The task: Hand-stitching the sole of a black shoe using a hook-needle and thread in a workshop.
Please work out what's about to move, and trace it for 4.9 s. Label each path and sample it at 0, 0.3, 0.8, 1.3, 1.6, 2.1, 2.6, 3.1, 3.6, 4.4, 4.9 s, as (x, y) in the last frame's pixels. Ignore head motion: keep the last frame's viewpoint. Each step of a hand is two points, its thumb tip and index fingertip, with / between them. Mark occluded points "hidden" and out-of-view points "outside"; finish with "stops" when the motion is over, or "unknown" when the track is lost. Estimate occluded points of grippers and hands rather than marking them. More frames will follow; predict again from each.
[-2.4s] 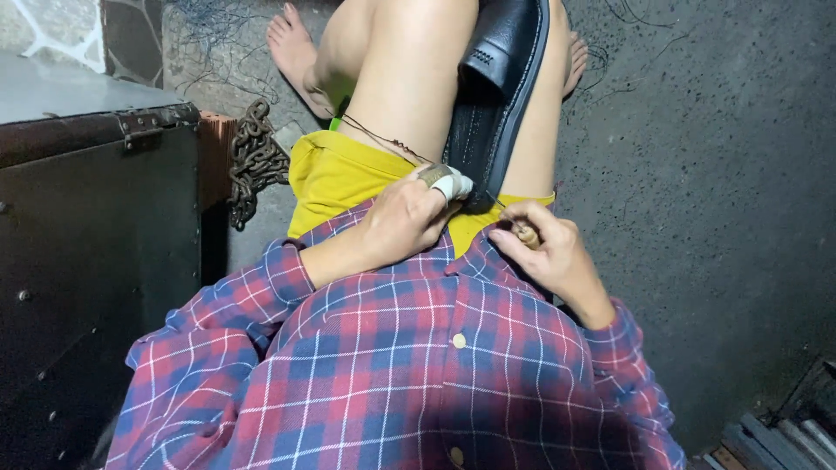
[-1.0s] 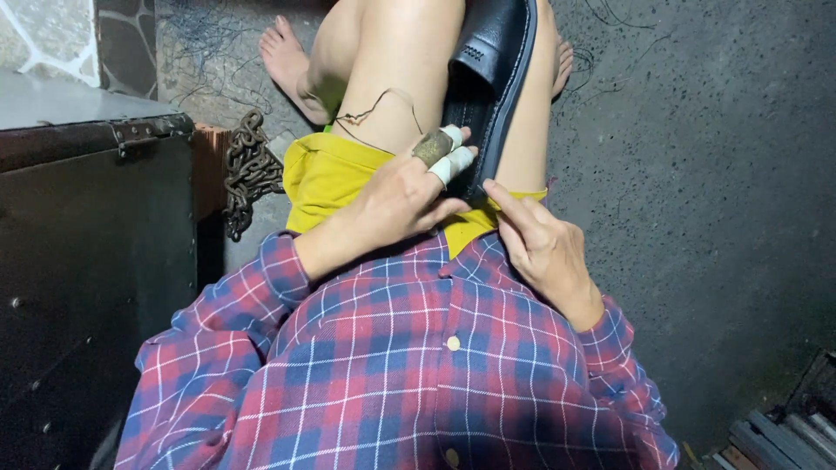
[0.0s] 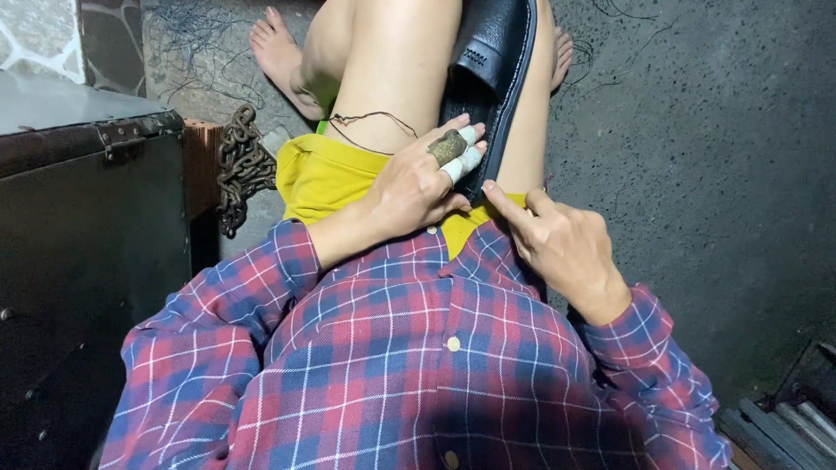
black leather sandal: (486, 91) (487, 87) (484, 92) (490, 97) (490, 98) (484, 100) (479, 96) (482, 99) (480, 88) (486, 72) (483, 82)
wooden-handled hook needle: (496, 202) (492, 198) (488, 202) (492, 208) (489, 212) (486, 209) (532, 219) (562, 237) (528, 230) hidden hidden
black thread: (376, 115) (376, 115) (356, 132) (351, 140) (363, 160) (360, 153) (368, 158) (372, 161) (342, 165) (356, 152) (349, 146)
left hand: (475, 206)/(488, 146) (474, 203)/(486, 141) (439, 189)/(442, 183) (422, 205)/(411, 208) (458, 241)/(466, 237) (460, 203)/(449, 188) (472, 192)/(475, 171) (460, 210)/(461, 192) (459, 197)/(439, 199) (476, 207)/(466, 193) (453, 178)/(450, 193)
right hand: (518, 214)/(488, 194) (506, 202)/(479, 189) (496, 208)/(481, 196) (500, 211)/(485, 203) (496, 218)/(480, 206) (496, 219)/(479, 205) (564, 252)/(533, 217) (525, 237)/(534, 209) (501, 222)/(504, 233) (472, 244)/(468, 223) (502, 208)/(488, 197)

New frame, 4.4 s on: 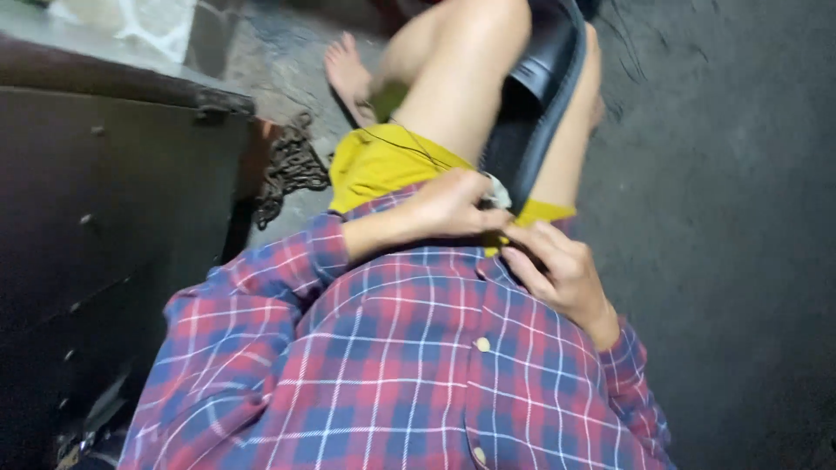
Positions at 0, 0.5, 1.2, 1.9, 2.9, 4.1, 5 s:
black leather sandal: (536, 102) (534, 107) (533, 117) (530, 140) (540, 121) (535, 121) (534, 129)
wooden-handled hook needle: hidden hidden (555, 224) (560, 214) (537, 221) (527, 213) (524, 227)
black thread: (415, 149) (406, 146) (405, 157) (461, 80) (435, 118) (425, 133) (410, 152)
left hand: (510, 219)/(500, 208) (495, 188)/(489, 202) (489, 215)/(499, 209) (589, 39)/(578, 58) (516, 211)/(528, 162) (512, 224)/(529, 165) (494, 207)/(504, 204)
right hand: (505, 249)/(504, 230) (535, 223)/(523, 211) (527, 218)/(527, 213) (522, 212)/(522, 220) (553, 240)/(537, 207) (536, 224)/(518, 207) (534, 239)/(517, 223)

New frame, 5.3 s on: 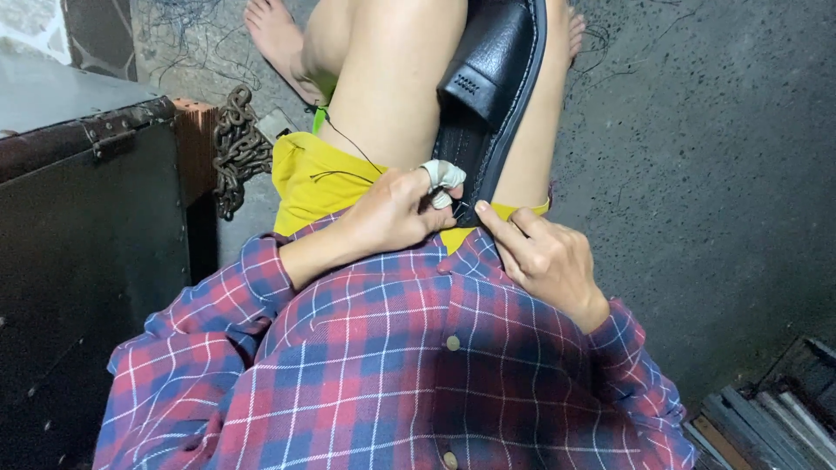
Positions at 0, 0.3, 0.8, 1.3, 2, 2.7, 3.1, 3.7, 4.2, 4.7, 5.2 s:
black leather sandal: (486, 107) (467, 110) (481, 104) (479, 101) (474, 90) (456, 84) (445, 79) (449, 82) (446, 78) (431, 76) (435, 68)
wooden-handled hook needle: (486, 217) (520, 239) (527, 231) (521, 241) (496, 212) (472, 184) (467, 172) (440, 201) (431, 194) (428, 184) (423, 179)
black thread: (353, 150) (336, 158) (344, 150) (352, 150) (373, 161) (353, 127) (315, 149) (331, 130) (327, 133) (316, 150) (317, 147)
left hand: (453, 222)/(459, 196) (443, 210)/(464, 193) (451, 204)/(460, 184) (454, 200)/(434, 203) (471, 228)/(435, 214) (287, 83)/(280, 80) (433, 228)/(395, 140) (421, 209)/(398, 137) (413, 208)/(394, 141) (408, 217)/(387, 184) (407, 210)/(390, 174)
right hand: (502, 232)/(480, 214) (558, 260)/(520, 233) (533, 238)/(520, 226) (486, 234)/(480, 219) (756, 358)/(722, 354) (431, 196)/(444, 174) (440, 171)/(443, 159) (443, 213)/(420, 177) (435, 202)/(406, 168) (460, 207)/(423, 175) (432, 186)/(409, 167)

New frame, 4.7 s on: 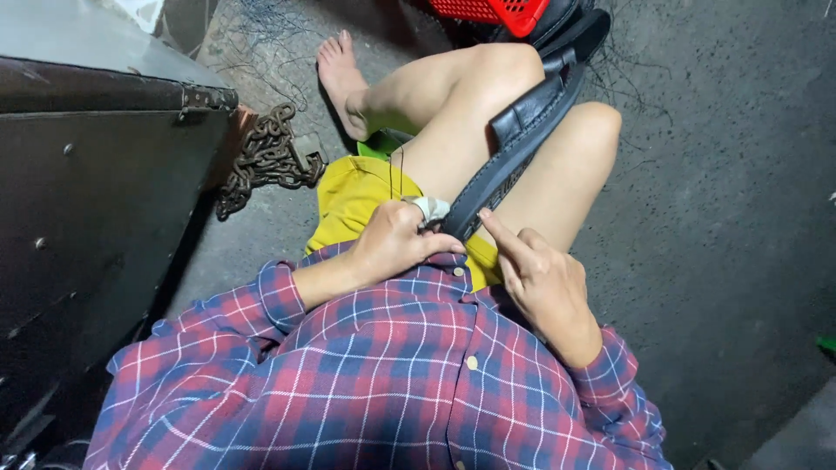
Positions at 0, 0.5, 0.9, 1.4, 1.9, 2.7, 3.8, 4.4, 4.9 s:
wooden-handled hook needle: (486, 227) (485, 222) (478, 220) (484, 224) (474, 212) (488, 235) (492, 246) (485, 239) (482, 235)
black thread: (396, 175) (390, 172) (391, 173) (391, 173) (392, 177) (432, 219) (369, 181) (366, 179) (356, 177)
left hand: (464, 250)/(450, 218) (458, 244)/(448, 212) (457, 243)/(447, 210) (454, 239)/(447, 213) (451, 236)/(442, 214) (417, 216)/(403, 212) (462, 246)/(449, 208) (467, 243)/(456, 203) (461, 237)/(460, 203)
right hand: (509, 252)/(483, 219) (489, 230)/(478, 209) (476, 223)/(471, 207) (485, 231)/(473, 216) (473, 213)/(467, 204) (486, 236)/(484, 230) (501, 263)/(488, 235) (492, 255)/(474, 220) (498, 253)/(480, 229)

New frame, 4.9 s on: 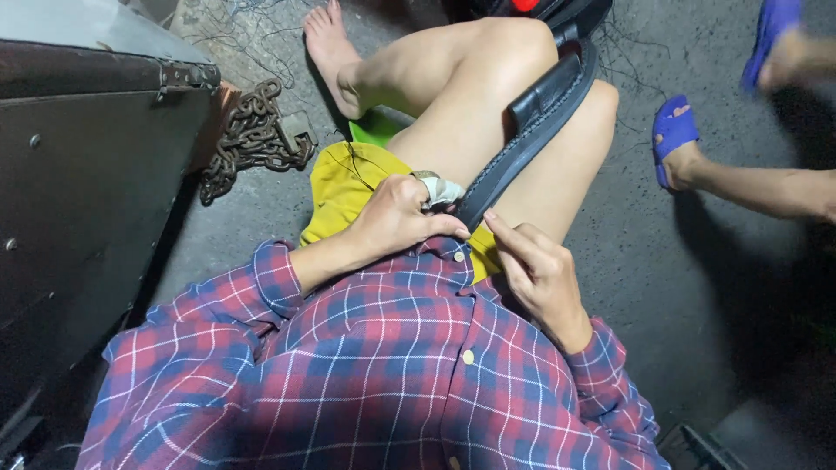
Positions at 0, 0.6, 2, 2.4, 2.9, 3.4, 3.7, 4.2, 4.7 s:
black leather sandal: (529, 133) (530, 131) (532, 132) (528, 122) (530, 145) (533, 170) (540, 164) (536, 166) (531, 166)
black thread: (357, 167) (354, 164) (358, 168) (355, 162) (352, 171) (415, 203) (461, 226) (459, 234) (457, 240)
left hand: (468, 231)/(466, 194) (470, 224)/(467, 196) (461, 231)/(451, 200) (470, 224)/(458, 193) (466, 238)/(470, 205) (428, 208)/(418, 203) (438, 245)/(427, 229) (466, 228)/(478, 223) (436, 239)/(447, 223)
right hand: (504, 246)/(487, 221) (484, 226)/(479, 211) (484, 230)/(479, 213) (478, 220)/(478, 208) (489, 245)/(494, 231) (502, 240)/(504, 227) (495, 241)/(500, 225) (490, 257)/(490, 242) (489, 257)/(488, 242)

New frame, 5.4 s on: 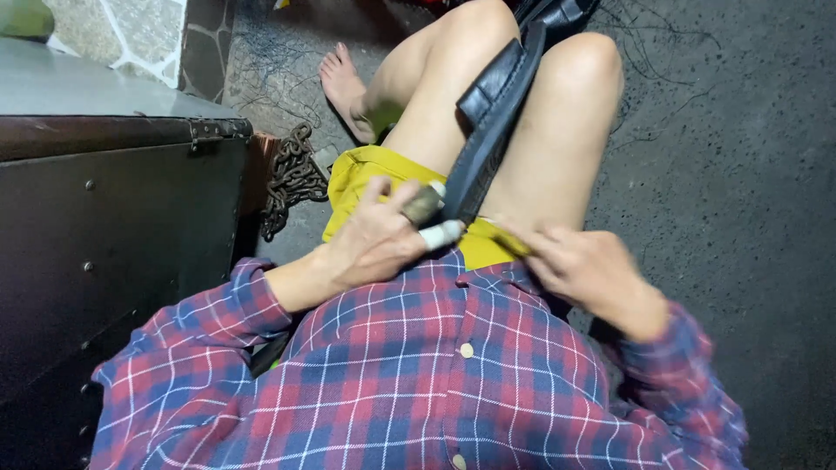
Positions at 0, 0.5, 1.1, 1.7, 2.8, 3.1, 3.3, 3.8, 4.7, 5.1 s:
black leather sandal: (492, 124) (490, 119) (468, 98) (469, 92) (462, 96) (475, 88) (481, 83) (483, 111) (515, 129) (518, 134)
wooden-handled hook needle: (503, 228) (536, 225) (470, 179) (477, 177) (460, 168) hidden hidden hidden hidden (545, 235)
black thread: (468, 221) (486, 225) (436, 172) (438, 168) (438, 162) hidden hidden hidden (563, 236) (543, 234)
left hand: (421, 232)/(456, 232) (451, 217)/(449, 207) (427, 173)/(427, 156) (434, 171)/(433, 161) (425, 165)/(426, 155) (437, 191)/(434, 128) (449, 187)/(458, 131) (472, 212)/(486, 167) (501, 231)/(516, 167) (510, 238)/(513, 158)
right hand: (529, 257)/(513, 232) (524, 233)/(514, 205) (437, 181)/(439, 172) (444, 176)/(441, 170) (463, 173)/(457, 162) (410, 187)/(398, 174) (415, 186)/(410, 182) (489, 200)/(480, 209) (665, 260)/(672, 246) (523, 225)/(514, 220)

